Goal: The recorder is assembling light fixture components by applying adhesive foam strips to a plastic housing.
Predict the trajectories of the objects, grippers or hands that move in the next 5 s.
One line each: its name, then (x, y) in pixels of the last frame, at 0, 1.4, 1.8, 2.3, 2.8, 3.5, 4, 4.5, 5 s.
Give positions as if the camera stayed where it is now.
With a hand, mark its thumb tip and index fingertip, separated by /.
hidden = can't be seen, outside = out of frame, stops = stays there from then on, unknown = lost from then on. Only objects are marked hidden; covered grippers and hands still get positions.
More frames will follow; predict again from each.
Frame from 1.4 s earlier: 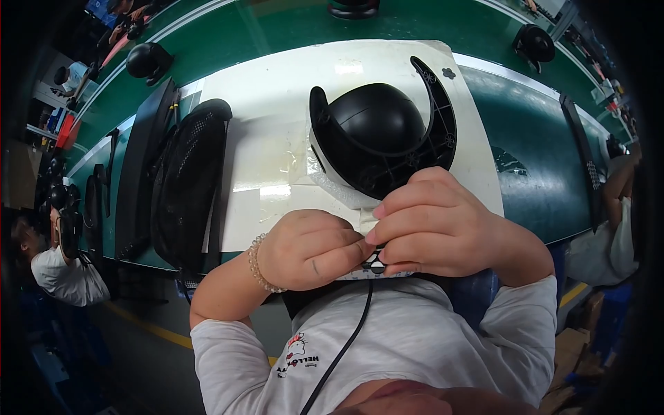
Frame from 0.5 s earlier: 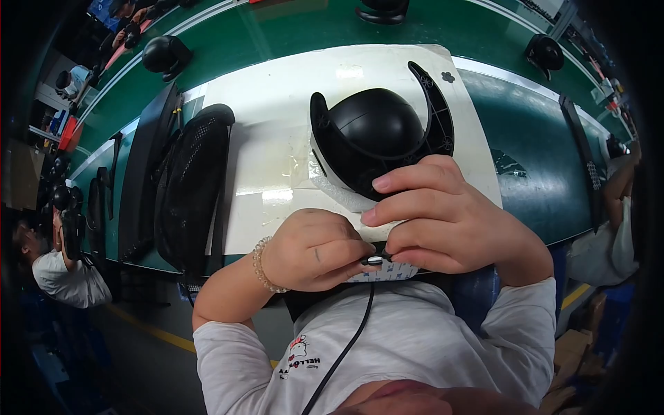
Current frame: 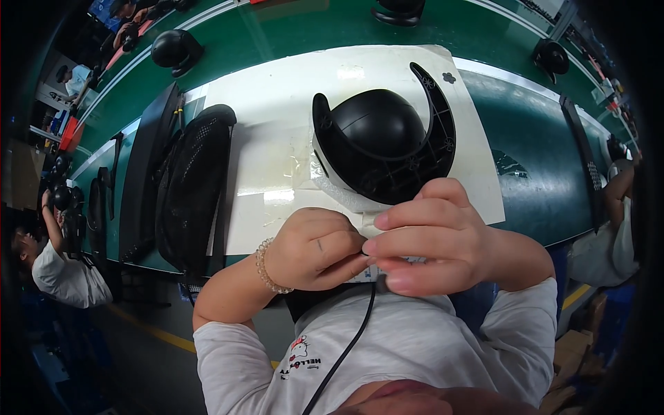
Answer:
sheet of black adhesive foam pads: (371, 270) (388, 255) (386, 254) (386, 253) (382, 253) (376, 336) (390, 299) (460, 324) (457, 276)
left hand: (368, 256)/(361, 247) (372, 232)/(370, 220) (371, 231)/(369, 219) (372, 231)/(367, 218) (368, 221)/(361, 210) (361, 327)/(347, 323) (357, 277)/(345, 271) (442, 379)/(453, 357) (396, 316)/(403, 294)
right hand: (386, 269)/(378, 277) (434, 193)/(430, 174) (431, 199)/(437, 191) (444, 213)/(436, 192) (446, 258)/(435, 239) (437, 233)/(441, 218) (434, 233)/(433, 226) (444, 265)/(430, 261) (487, 226)/(461, 224)

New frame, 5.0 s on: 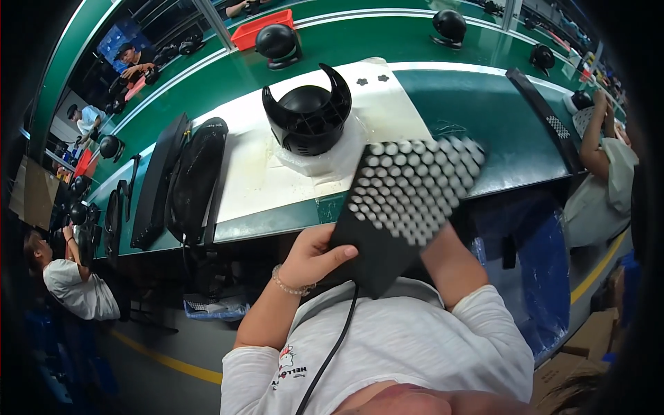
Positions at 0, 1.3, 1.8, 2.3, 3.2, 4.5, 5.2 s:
sheet of black adhesive foam pads: (399, 207) (357, 257) (346, 227) (340, 196) (343, 183) (351, 176) (351, 179)
left hand: (352, 254)/(358, 237) (354, 253)/(342, 248) (351, 228)/(338, 229) (344, 213)/(332, 214) (336, 179)/(325, 170) (340, 182)/(329, 170) (341, 181)/(329, 169)
right hand: (414, 159)/(384, 158) (386, 252)/(390, 250) (369, 221)/(362, 215) (345, 189)/(323, 151) (313, 133)/(280, 89) (289, 100)/(270, 66) (293, 104)/(270, 93)

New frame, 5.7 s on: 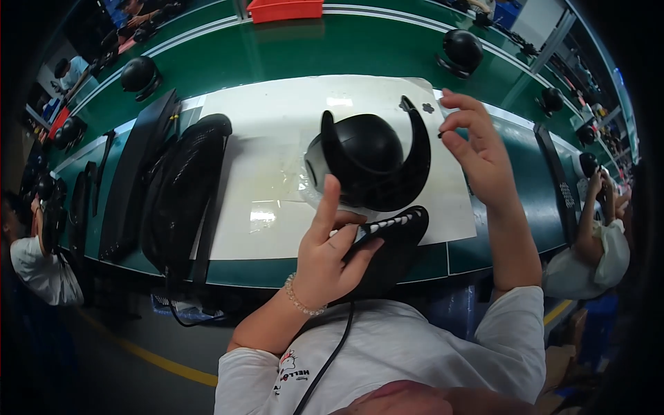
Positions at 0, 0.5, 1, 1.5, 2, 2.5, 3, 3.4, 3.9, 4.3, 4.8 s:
black round housing with crescent base: (367, 160) (367, 158) (370, 160) (371, 158) (372, 158) (364, 160) (360, 163) (358, 162) (359, 174) (343, 52) (368, 48)
sheet of black adhesive foam pads: (387, 247) (384, 247) (385, 245) (378, 253) (377, 253) (379, 247) (378, 249) (379, 246) (374, 252) (285, 248) (267, 246)
left hand: (372, 240)/(358, 235) (367, 238)/(348, 243) (367, 237)/(351, 240) (367, 242)/(352, 241) (371, 248)/(351, 239) (367, 241)/(346, 237) (365, 233)/(336, 237) (368, 235)/(344, 233) (356, 254)/(334, 244) (265, 248)/(254, 232) (252, 249)/(244, 234)
right hand: (444, 138)/(443, 132) (419, 113)/(415, 111) (422, 125)/(417, 115) (409, 238)/(411, 214) (398, 242)/(400, 235) (430, 171)/(430, 166) (432, 178)/(432, 171) (425, 169)/(406, 147) (410, 128)/(394, 140) (349, 76)/(346, 73) (342, 73)/(351, 65)

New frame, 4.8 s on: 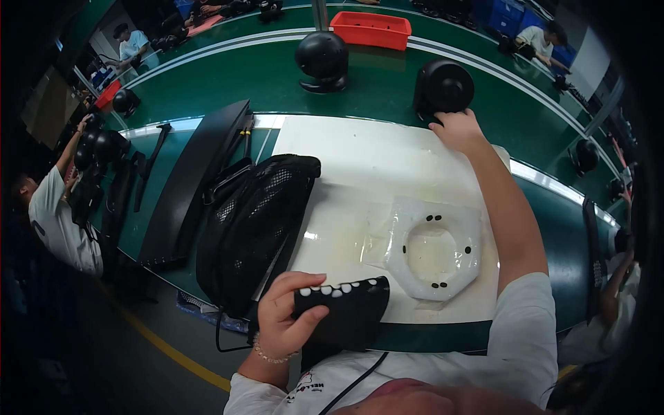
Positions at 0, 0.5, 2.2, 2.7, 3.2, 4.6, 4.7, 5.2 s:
black round housing with crescent base: (444, 91) (592, 210) stops
black round housing with crescent base: (323, 60) (323, 57) (486, 271) (486, 271) (486, 271) (486, 271) (486, 271) (477, 272)
sheet of black adhesive foam pads: (344, 309) (341, 307) (443, 344) (426, 331) (435, 340) (439, 335) (424, 329) (434, 333)
left hand: (329, 309)/(322, 293) (328, 305)/(323, 288) (431, 338)/(432, 326) (412, 331)/(411, 329) (412, 331)/(411, 328) (416, 328)/(411, 320) (417, 329)/(411, 320) (423, 325)/(428, 319)
right hand: (428, 123)/(435, 113) (321, 96)/(327, 84) (464, 344)/(475, 325) (481, 333)/(499, 319) (469, 329)/(491, 322) (466, 333)/(495, 359) (472, 330)/(507, 344) (482, 292)/(532, 238)

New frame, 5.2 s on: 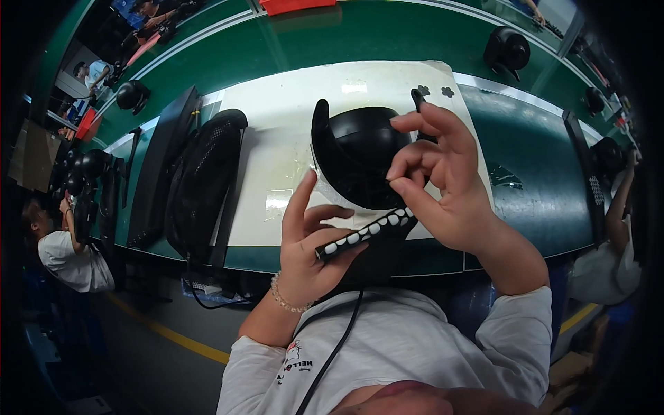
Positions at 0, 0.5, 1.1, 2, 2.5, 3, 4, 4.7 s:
left hand: (362, 242)/(353, 228) (367, 235)/(365, 223) (372, 229)/(367, 218) (371, 231)/(368, 216) (373, 230)/(368, 219) (374, 231)/(367, 220) (366, 245)/(351, 231) (368, 251)/(360, 238)
right hand: (405, 187)/(421, 100) (405, 194)/(390, 174) (380, 189)/(375, 121) (394, 194)/(378, 158) (373, 132)/(368, 123) (341, 123)/(341, 120) (407, 247)/(398, 206) (396, 248)/(396, 233)

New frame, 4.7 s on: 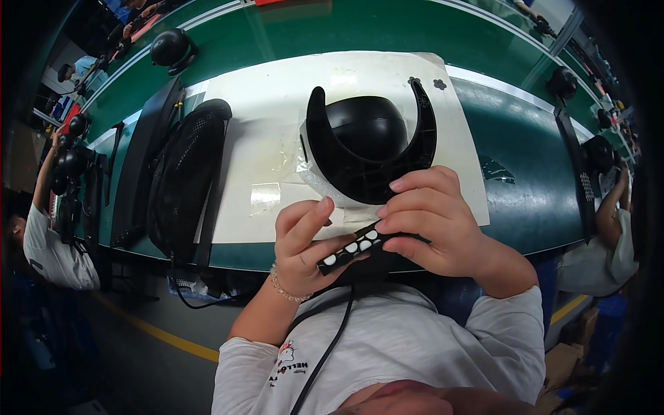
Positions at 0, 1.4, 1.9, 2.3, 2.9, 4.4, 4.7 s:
sheet of black adhesive foam pads: (363, 254) (365, 245) (364, 252) (366, 239) (364, 235) (372, 234) (371, 234)
left hand: (359, 247)/(351, 233) (362, 247)/(344, 239) (363, 247)/(351, 236) (358, 228)/(338, 217) (360, 218)/(349, 210) (358, 220)/(342, 217) (357, 221)/(340, 219)
right hand: (390, 244)/(390, 228) (402, 247)/(402, 249) (378, 287)/(378, 304) (404, 194)/(416, 167) (398, 215)/(394, 227) (438, 173)/(445, 144) (440, 165)/(461, 115)

